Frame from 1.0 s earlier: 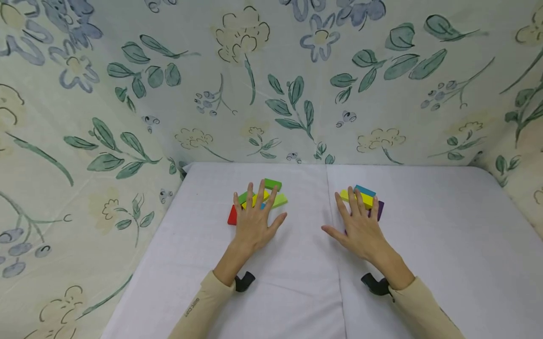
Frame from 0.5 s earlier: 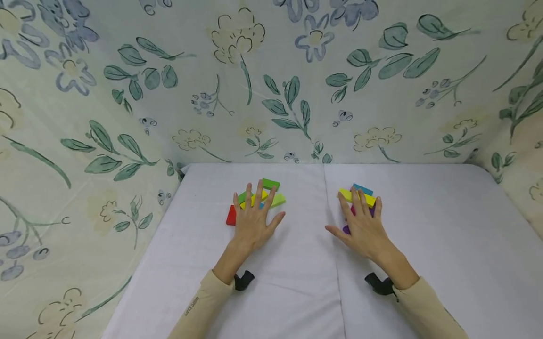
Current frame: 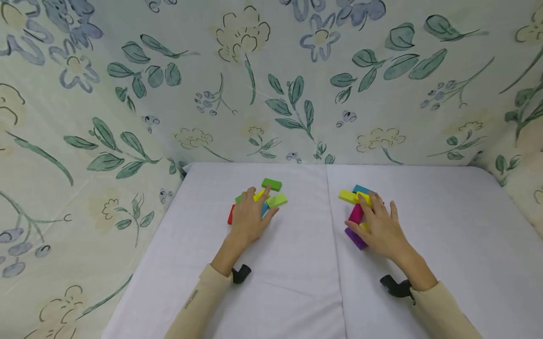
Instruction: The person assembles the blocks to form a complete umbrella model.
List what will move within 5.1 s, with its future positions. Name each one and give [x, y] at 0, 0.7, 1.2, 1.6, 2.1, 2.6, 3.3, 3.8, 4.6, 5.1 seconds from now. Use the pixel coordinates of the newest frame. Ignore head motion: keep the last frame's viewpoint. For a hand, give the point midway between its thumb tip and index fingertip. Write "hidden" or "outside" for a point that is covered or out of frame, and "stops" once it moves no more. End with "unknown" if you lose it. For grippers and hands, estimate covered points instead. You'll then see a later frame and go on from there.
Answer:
light green block: [277, 201] [278, 199] [278, 199] [285, 205] [291, 220] [291, 221] [290, 223] [292, 223] [302, 231] [305, 231]
short yellow block: [364, 199] [365, 198] [366, 198] [345, 202] [317, 212] [317, 214] [318, 216] [317, 215] [311, 202] [308, 206]
left hand: [278, 197] [281, 201] [281, 201] [288, 207] [295, 222] [295, 223] [294, 225] [298, 225] [308, 232] [307, 232]
right hand: [358, 211] [373, 199] [372, 201] [352, 205] [322, 214] [322, 214] [320, 217] [320, 217] [314, 204] [314, 207]

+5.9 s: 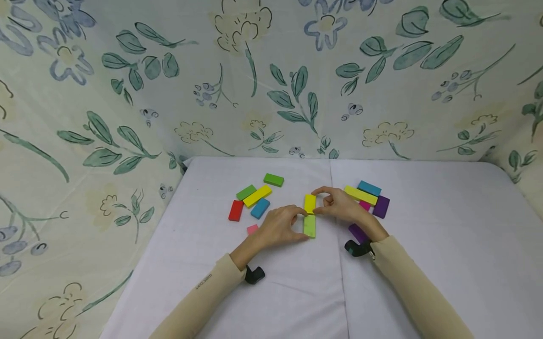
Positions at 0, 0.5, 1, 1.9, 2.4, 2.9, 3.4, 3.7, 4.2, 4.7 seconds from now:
bright purple block: [358, 233] [358, 233] [358, 233] [358, 233] [358, 233] [361, 234] [357, 238] [346, 241] [311, 249] [309, 249]
left hand: [313, 228] [312, 227] [313, 228] [312, 230] [313, 216] stops
right hand: [316, 203] [315, 204] [315, 204] [315, 205] [323, 200] [361, 228] [363, 238] [351, 244] [317, 253] [314, 249]

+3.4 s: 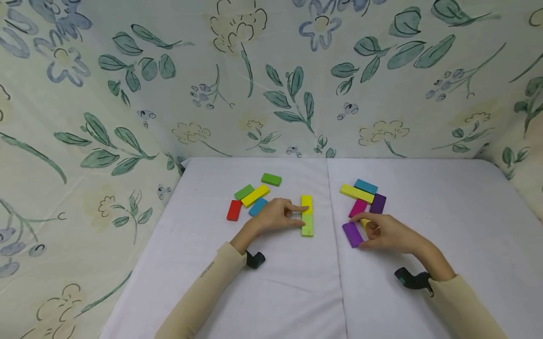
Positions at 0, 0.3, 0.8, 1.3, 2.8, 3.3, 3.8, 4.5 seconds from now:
bright purple block: [352, 234] [342, 238] [308, 247] stops
left hand: [310, 218] [311, 218] [311, 217] [311, 217] [311, 217] [311, 217] [310, 221] [282, 197]
right hand: [359, 236] [348, 242] [315, 251] [312, 248] stops

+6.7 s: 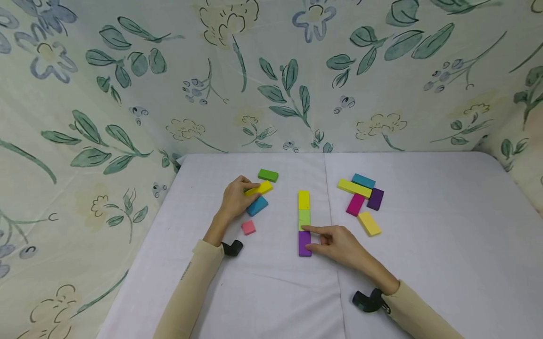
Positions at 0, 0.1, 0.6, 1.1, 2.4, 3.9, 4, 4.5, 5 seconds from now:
long bright yellow block: [259, 189] [259, 189] [258, 189] [266, 187] [290, 186] [292, 187] stops
left hand: [263, 189] [263, 189] [263, 190] [271, 187] [295, 185] [304, 187] [305, 188] stops

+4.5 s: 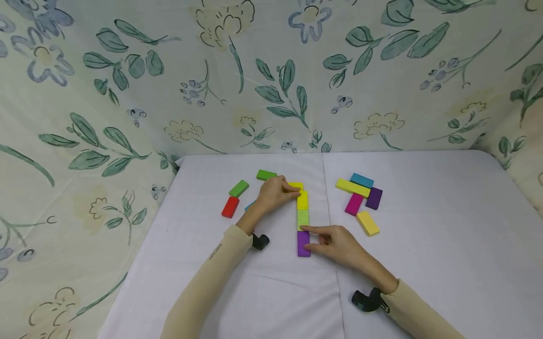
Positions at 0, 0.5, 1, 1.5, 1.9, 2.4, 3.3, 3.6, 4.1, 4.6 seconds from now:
long pale yellow block: [353, 188] [353, 188] [352, 188] [349, 187] [347, 185] [344, 185] [317, 187] stops
right hand: [307, 240] [332, 215] [360, 190] [356, 188] [353, 186] [350, 186] [322, 187] [321, 188] [328, 184] [359, 198]

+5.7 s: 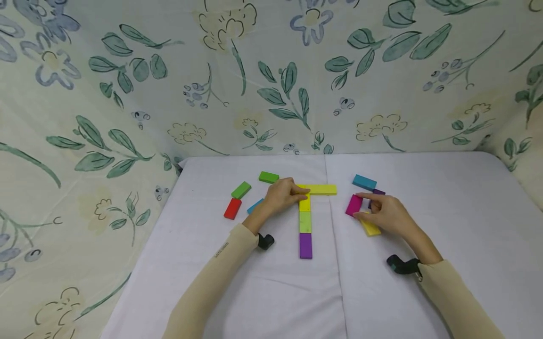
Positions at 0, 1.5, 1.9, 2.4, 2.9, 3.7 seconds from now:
magenta block: [354, 205] [343, 179] [339, 179] [337, 179] [337, 179] [342, 182]
right hand: [362, 207] [350, 180] [346, 179] [344, 179] [345, 179] [350, 184]

